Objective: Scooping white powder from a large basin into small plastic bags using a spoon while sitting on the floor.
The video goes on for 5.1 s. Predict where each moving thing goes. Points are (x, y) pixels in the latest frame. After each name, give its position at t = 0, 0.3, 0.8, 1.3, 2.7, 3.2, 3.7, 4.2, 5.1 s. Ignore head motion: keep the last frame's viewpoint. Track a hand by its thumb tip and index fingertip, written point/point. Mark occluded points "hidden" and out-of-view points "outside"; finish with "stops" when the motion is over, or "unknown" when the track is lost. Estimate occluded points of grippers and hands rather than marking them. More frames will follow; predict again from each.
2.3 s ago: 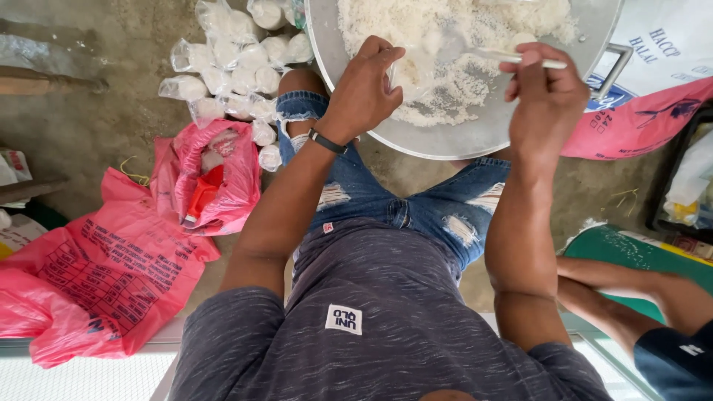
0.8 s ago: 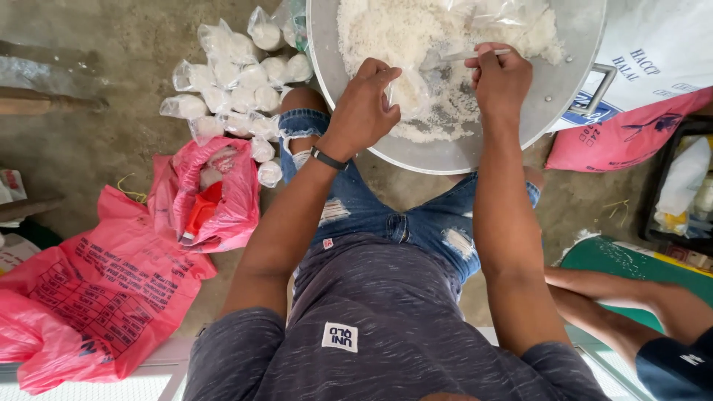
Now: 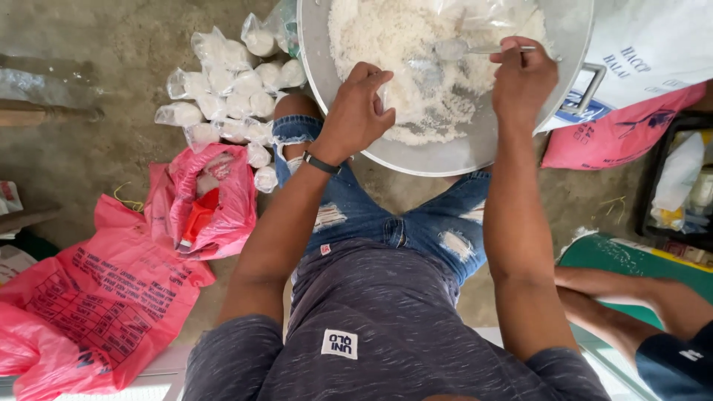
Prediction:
metal spoon: (479, 50) (467, 51) (480, 59) hidden (463, 47) (454, 67) (489, 81) (490, 79) (516, 69)
small clear plastic bag of white powder: (400, 95) (400, 97) (400, 94) (403, 93) (355, 74) (355, 81) (401, 89) (401, 74) (403, 83)
left hand: (389, 110)/(392, 77) (386, 109)/(391, 77) (385, 106)/(390, 76) (388, 106)/(394, 75) (336, 86)/(339, 54) (340, 98)/(343, 83) (387, 96)/(392, 66) (382, 90)/(386, 63) (387, 93)/(395, 62)
right hand: (510, 47)/(502, 41) (496, 46)/(488, 40) (505, 76)/(499, 67) (473, 2)/outside (489, 55)/(485, 44) (479, 69)/(475, 63) (503, 76)/(499, 72) (497, 83)/(493, 77) (542, 76)/(541, 67)

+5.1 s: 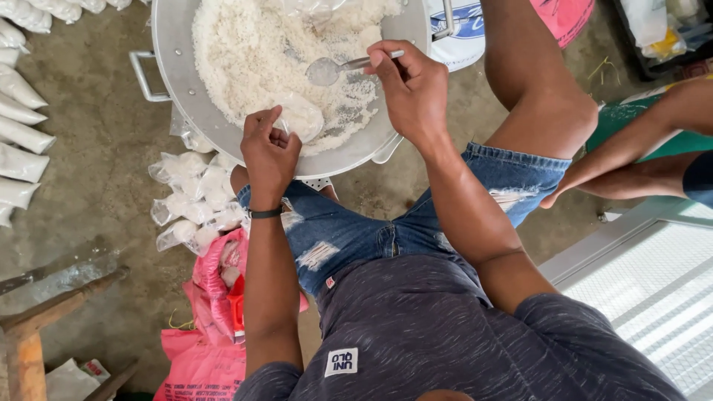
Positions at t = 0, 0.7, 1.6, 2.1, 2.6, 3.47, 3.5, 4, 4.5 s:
metal spoon: (352, 65) (355, 68) (354, 78) (343, 70) (356, 59) (329, 89) (333, 79) (341, 59) (309, 113)
right hand: (374, 57)/(370, 50) (371, 62)/(367, 55) (363, 65)/(356, 58) (357, 70)/(352, 64) (374, 44)/(369, 43) (345, 81)/(344, 78) (353, 71)/(350, 68) (357, 42)/(350, 42) (325, 96)/(321, 100)

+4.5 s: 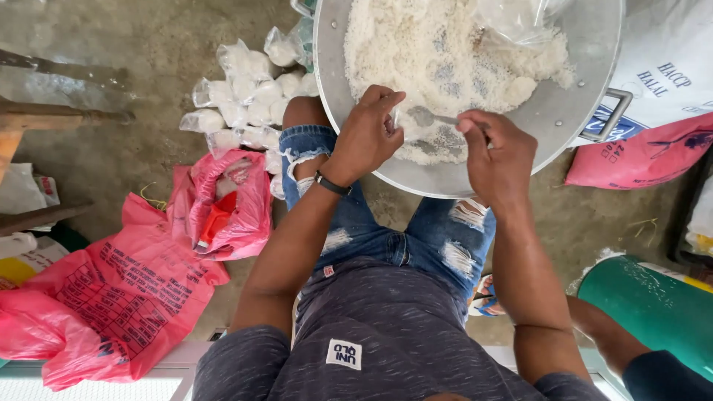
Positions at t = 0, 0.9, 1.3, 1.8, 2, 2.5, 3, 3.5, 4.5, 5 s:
metal spoon: (446, 119) (456, 117) (481, 100) (478, 108) (492, 80) (490, 100) (450, 61) (481, 75) (482, 67) (482, 64)
left hand: (398, 129)/(401, 94) (396, 128)/(402, 95) (399, 130)/(403, 107) (395, 133)/(400, 103) (397, 132)/(404, 103) (393, 126)/(400, 92) (382, 116)/(392, 81) (402, 112)/(384, 73) (400, 116)/(394, 83) (405, 115)/(399, 81)
right hand: (474, 116)/(466, 115) (480, 125)/(477, 121) (508, 97)/(501, 92) (507, 108)/(506, 103) (517, 79)/(511, 75) (514, 106)/(509, 98) (462, 66)/(461, 61) (503, 76)/(496, 70) (523, 68)/(508, 67) (505, 68)/(498, 61)

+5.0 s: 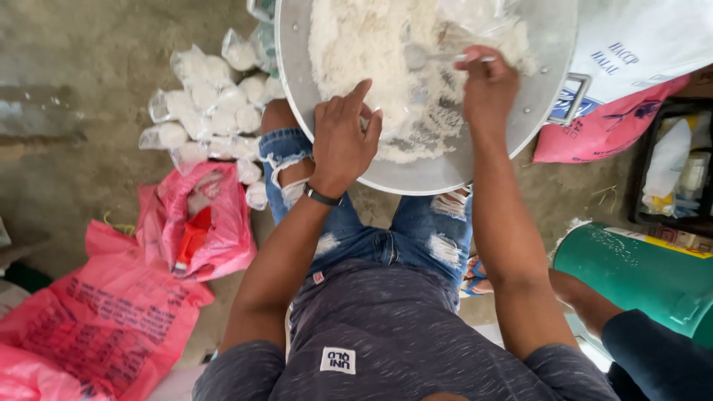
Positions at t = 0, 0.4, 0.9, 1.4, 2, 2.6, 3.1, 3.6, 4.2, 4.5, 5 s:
metal spoon: (448, 57) (447, 69) (457, 81) (442, 73) (449, 70) (434, 83) (420, 59) (439, 76) (417, 36) (443, 74) (411, 32)
small clear plastic bag of white powder: (392, 115) (377, 107) (375, 102) (366, 105) (376, 104) (374, 110) (374, 108) (370, 103) (364, 98) (367, 98) (354, 99)
left hand: (377, 115)/(367, 82) (364, 115)/(354, 85) (362, 103)/(352, 72) (357, 112)/(350, 81) (365, 107)/(356, 84) (358, 106)/(354, 82) (357, 106)/(352, 82) (353, 104)/(349, 80) (344, 103)/(343, 79) (348, 104)/(348, 79) (332, 104)/(329, 79)
right hand: (470, 60)/(462, 53) (478, 65)/(472, 58) (483, 84)/(479, 82) (489, 72)/(482, 69) (476, 67)/(472, 65) (462, 78)/(459, 74) (448, 48)/(441, 46) (469, 70)/(465, 66) (451, 29)/(445, 22) (477, 76)/(469, 67) (436, 22)/(430, 20)

